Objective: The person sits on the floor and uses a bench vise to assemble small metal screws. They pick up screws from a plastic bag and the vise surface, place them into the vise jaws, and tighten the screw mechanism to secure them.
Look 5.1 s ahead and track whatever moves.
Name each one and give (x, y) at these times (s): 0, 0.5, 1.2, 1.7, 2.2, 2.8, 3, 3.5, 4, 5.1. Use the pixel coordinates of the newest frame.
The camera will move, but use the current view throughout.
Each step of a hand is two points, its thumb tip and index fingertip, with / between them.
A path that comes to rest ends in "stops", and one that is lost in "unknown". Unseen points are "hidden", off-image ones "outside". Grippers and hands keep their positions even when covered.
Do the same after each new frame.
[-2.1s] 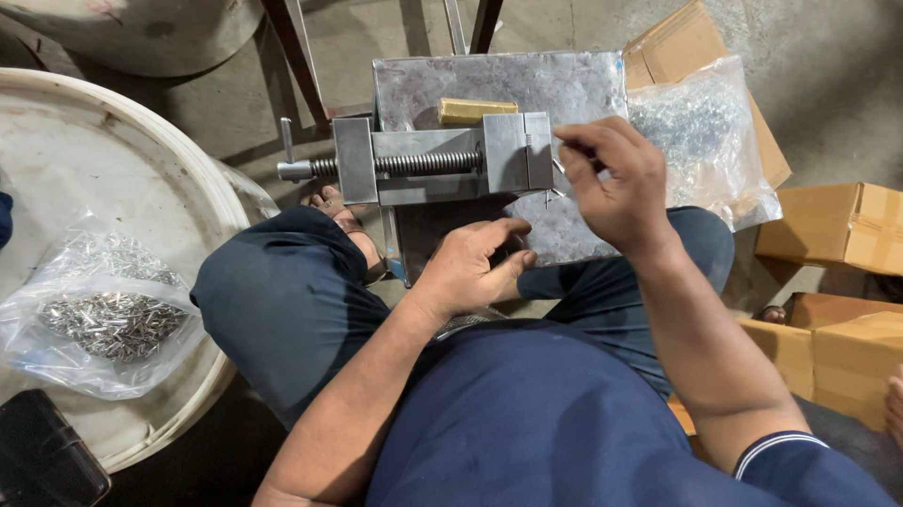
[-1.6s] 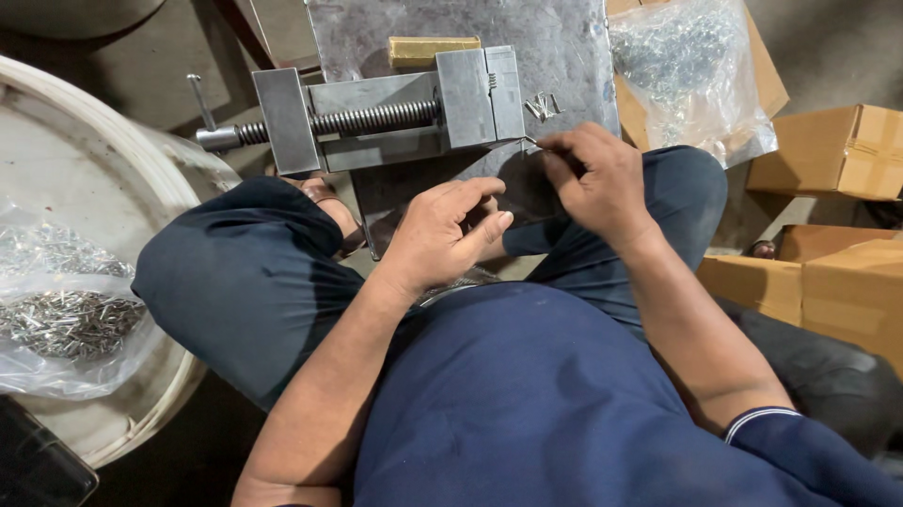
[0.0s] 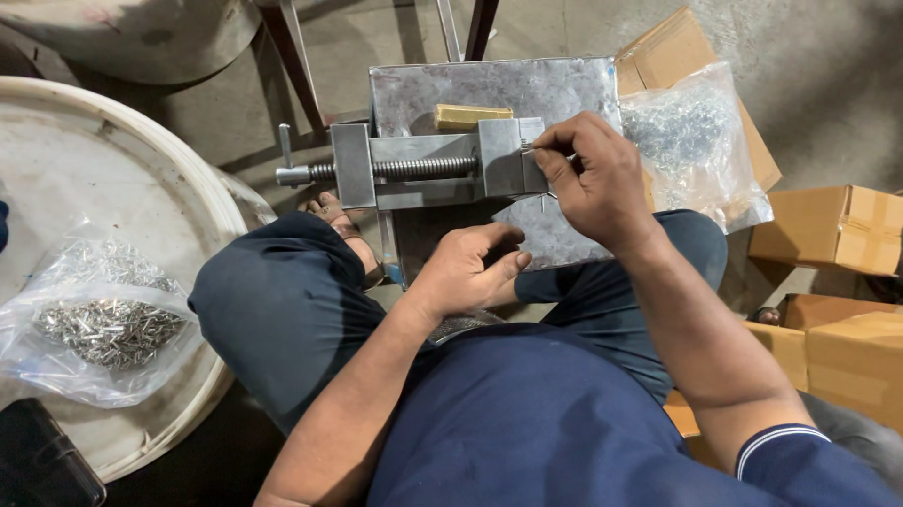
small metal screw: (528, 148) (525, 138) (524, 127) hidden hidden hidden hidden hidden hidden hidden
small metal screw: hidden hidden hidden hidden hidden hidden (547, 200) (524, 236) (549, 169) hidden
right hand: (542, 152)/(545, 145) (536, 140)/(540, 135) (538, 129)/(539, 122) (531, 136)/(534, 129) (572, 174)/(572, 165) (548, 202)/(554, 193) (554, 210)/(555, 204) (535, 239)/(537, 230) (553, 175)/(556, 172) (565, 178)/(570, 171)

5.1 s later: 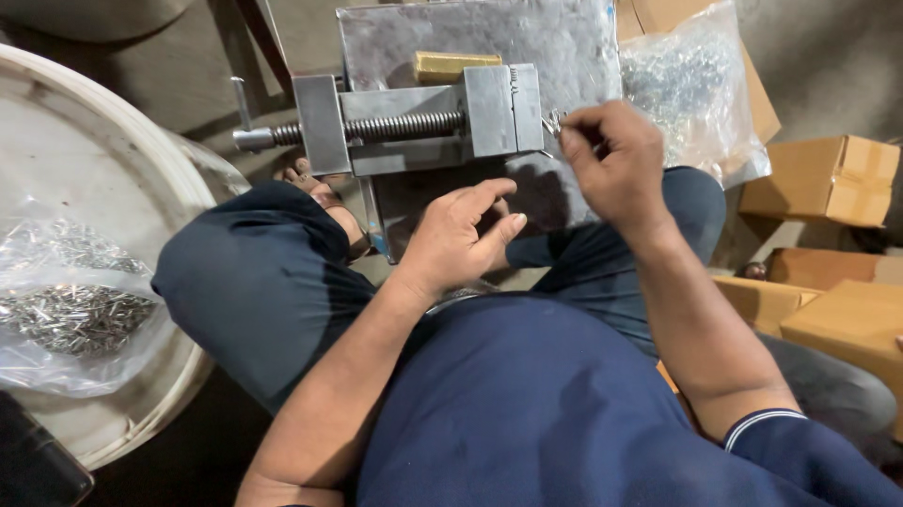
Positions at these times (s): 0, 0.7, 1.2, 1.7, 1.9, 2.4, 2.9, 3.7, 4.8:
small metal screw: hidden (547, 142) (530, 191) (511, 199) (526, 185) (517, 83) (513, 80) hidden hidden
left hand: (520, 221)/(511, 186) (521, 224)/(515, 190) (526, 220)/(514, 186) (510, 218)/(502, 214) (516, 217)/(507, 200) (520, 220)/(511, 191) (519, 219)/(510, 189) (518, 226)/(510, 195) (520, 223)/(514, 199)
right hand: (562, 131)/(567, 123) (544, 160)/(548, 147) (543, 183)/(539, 187) (524, 204)/(521, 192) (536, 185)/(537, 176) (531, 83)/(533, 76) (525, 80)/(528, 74) (534, 187)/(546, 118) (571, 163)/(578, 159)

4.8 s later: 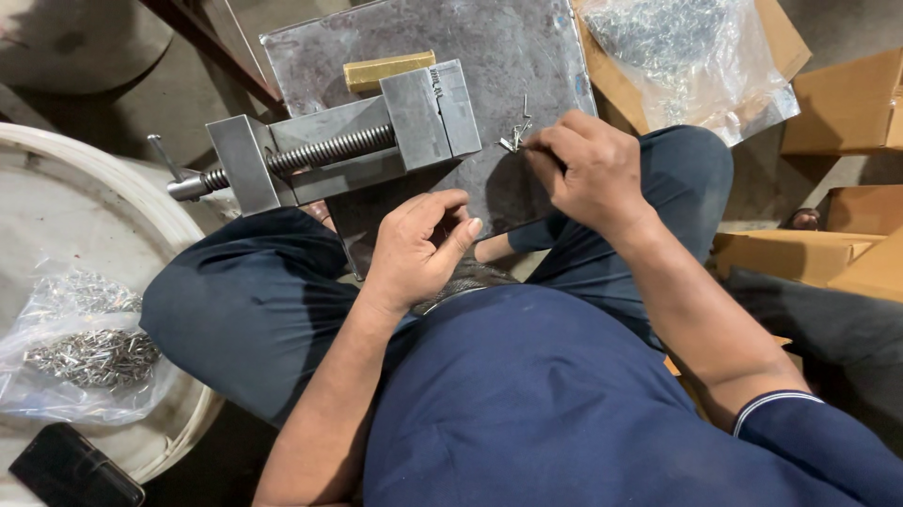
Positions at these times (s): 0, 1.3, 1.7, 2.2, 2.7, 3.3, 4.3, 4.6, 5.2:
small metal screw: (522, 145) (451, 90) (442, 78) (437, 81) hidden hidden hidden hidden hidden
small metal screw: hidden hidden hidden hidden hidden (530, 151) (529, 155) (526, 157) (510, 188)
right hand: (529, 150)/(535, 145) (465, 90)/(471, 81) (456, 73)/(460, 65) (452, 79)/(451, 66) (546, 135)/(547, 127) (545, 153)/(540, 144) (548, 159)/(542, 151) (539, 163)/(540, 155) (529, 182)/(526, 185)

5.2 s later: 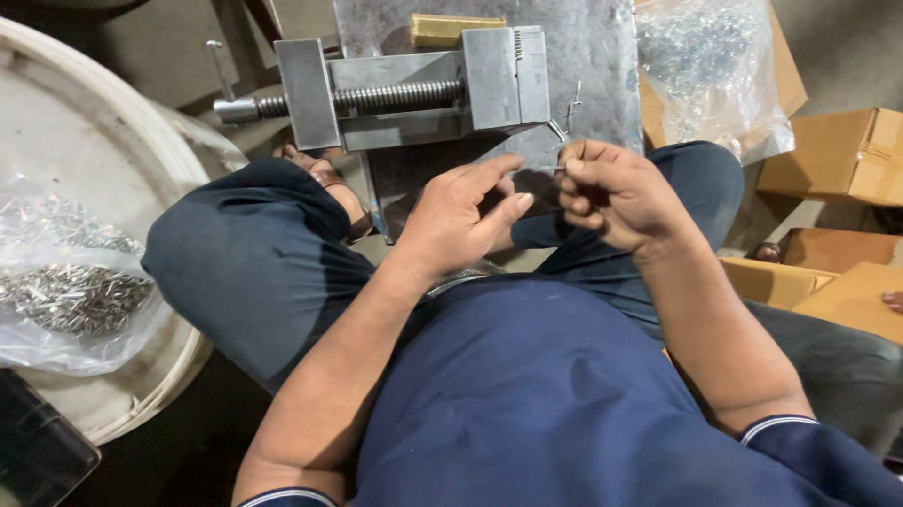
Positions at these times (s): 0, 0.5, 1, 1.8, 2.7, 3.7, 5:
small metal screw: (556, 169) (512, 180) (536, 54) (529, 146) hidden hidden hidden
left hand: (524, 203)/(518, 167) (506, 188)/(508, 197) (514, 190)/(512, 166) (510, 185)/(513, 170) (519, 196)/(512, 169) (520, 205)/(513, 177) (510, 188)/(509, 197)
right hand: (577, 165)/(573, 168) (527, 183)/(526, 175) (543, 54)/(550, 50) (535, 139)/(540, 135) (583, 82)/(587, 73) (565, 161)/(573, 155) (520, 199)/(526, 187)

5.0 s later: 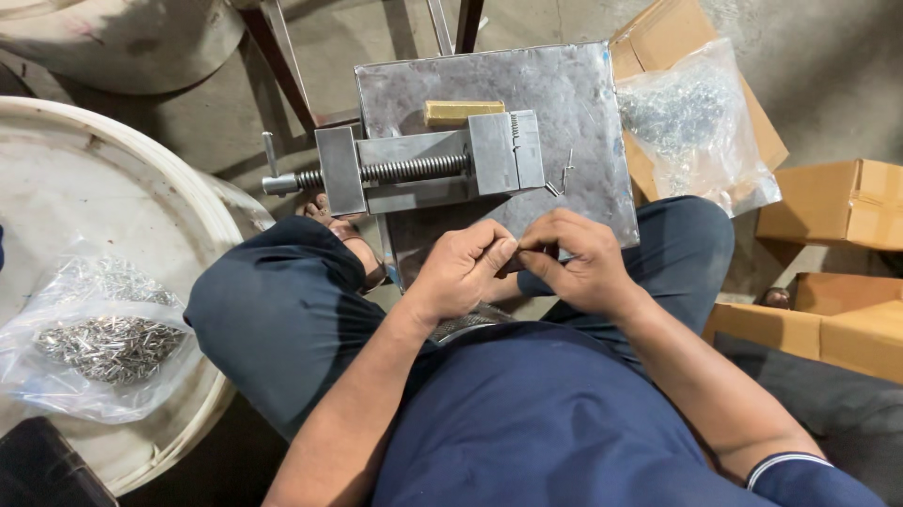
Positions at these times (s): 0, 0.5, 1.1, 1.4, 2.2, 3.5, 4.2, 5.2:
small metal screw: (518, 248) (533, 144) (519, 141) (519, 136) hidden hidden hidden hidden
small metal screw: hidden hidden hidden hidden (570, 172) (525, 234) (527, 141) hidden
left hand: (513, 245)/(513, 253) (518, 248)/(514, 226) (522, 251)/(517, 229) (521, 249)/(516, 227) (519, 258)/(511, 236) (517, 248)/(519, 233) (526, 257)/(521, 231) (521, 262)/(514, 237)
right hand: (523, 255)/(528, 244) (542, 147)/(544, 140) (531, 142)/(531, 136) (532, 142)/(529, 128) (577, 190)/(581, 174) (535, 233)/(537, 228) (537, 140)/(538, 134) (585, 178)/(586, 169)

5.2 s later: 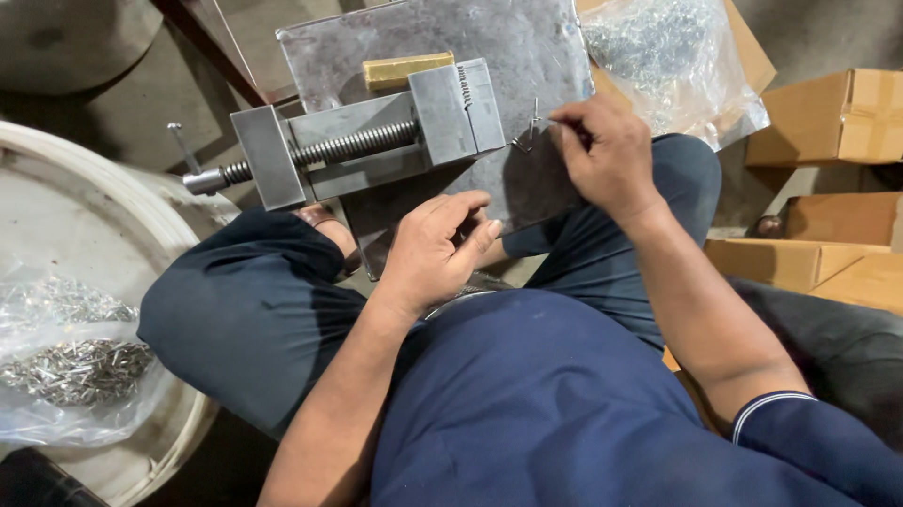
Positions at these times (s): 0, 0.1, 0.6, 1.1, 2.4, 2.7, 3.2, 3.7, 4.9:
small metal screw: (533, 127) (533, 127) (528, 119) (520, 146) (479, 93) (474, 93) hidden hidden hidden
small metal screw: (536, 107) (536, 107) (536, 107) (536, 107) hidden hidden hidden (534, 111) (499, 169)
left hand: (494, 227)/(484, 201) (495, 226)/(484, 200) (494, 226)/(485, 201) (497, 224)/(486, 196) (498, 219)/(488, 191) (498, 219)/(488, 190) (495, 224)/(486, 193) (492, 225)/(483, 197) (479, 203)/(480, 187)
right hand: (556, 125)/(556, 115) (546, 131)/(548, 120) (527, 126)/(534, 111) (529, 150)/(536, 142) (490, 90)/(495, 82) (487, 94)/(488, 85) (563, 83)/(562, 73) (541, 119)/(543, 110) (500, 165)/(505, 161)

